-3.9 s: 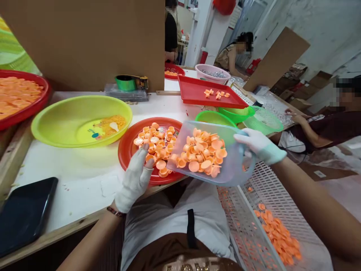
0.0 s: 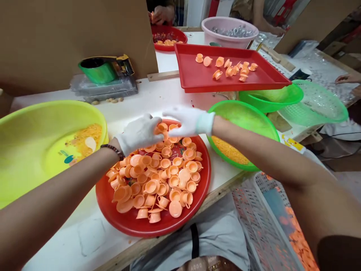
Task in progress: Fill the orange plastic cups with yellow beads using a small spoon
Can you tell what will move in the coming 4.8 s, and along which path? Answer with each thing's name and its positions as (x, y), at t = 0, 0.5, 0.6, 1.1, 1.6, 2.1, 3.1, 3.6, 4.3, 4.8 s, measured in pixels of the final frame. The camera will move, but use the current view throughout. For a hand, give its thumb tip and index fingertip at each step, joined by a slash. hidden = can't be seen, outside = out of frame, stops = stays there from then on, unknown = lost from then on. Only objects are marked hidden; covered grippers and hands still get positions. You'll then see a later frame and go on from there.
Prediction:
small orange plastic cup: (161, 129) (168, 105) (186, 63) (190, 66) stops
small orange plastic cup: (174, 131) (185, 118) (189, 110) (210, 66) stops
left hand: (161, 132)/(160, 122) (166, 105)/(163, 103) (179, 67)/(177, 66) (182, 142)/(180, 143) (177, 164)/(179, 161) (162, 130)/(163, 130) (174, 132)/(175, 130) (181, 144)/(183, 133) (149, 191)/(148, 182) (143, 189)/(140, 189)
right hand: (173, 100)/(177, 101) (179, 122)/(178, 122) unknown

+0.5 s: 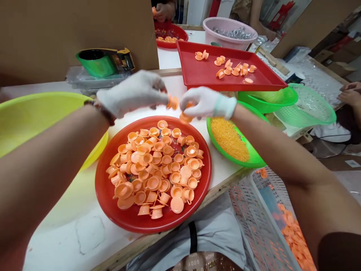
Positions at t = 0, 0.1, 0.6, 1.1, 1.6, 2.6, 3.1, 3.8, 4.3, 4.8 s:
small orange plastic cup: (172, 102) (192, 60) (196, 64) stops
small orange plastic cup: (187, 115) (191, 108) (214, 66) stops
left hand: (171, 100)/(168, 99) (187, 64)/(183, 62) (184, 139)/(182, 140) (179, 160)/(181, 158) (165, 127)/(165, 127) (175, 129)/(176, 127) (183, 141)/(184, 131) (151, 186)/(150, 178) (146, 184)/(142, 185) (135, 195)/(136, 190)

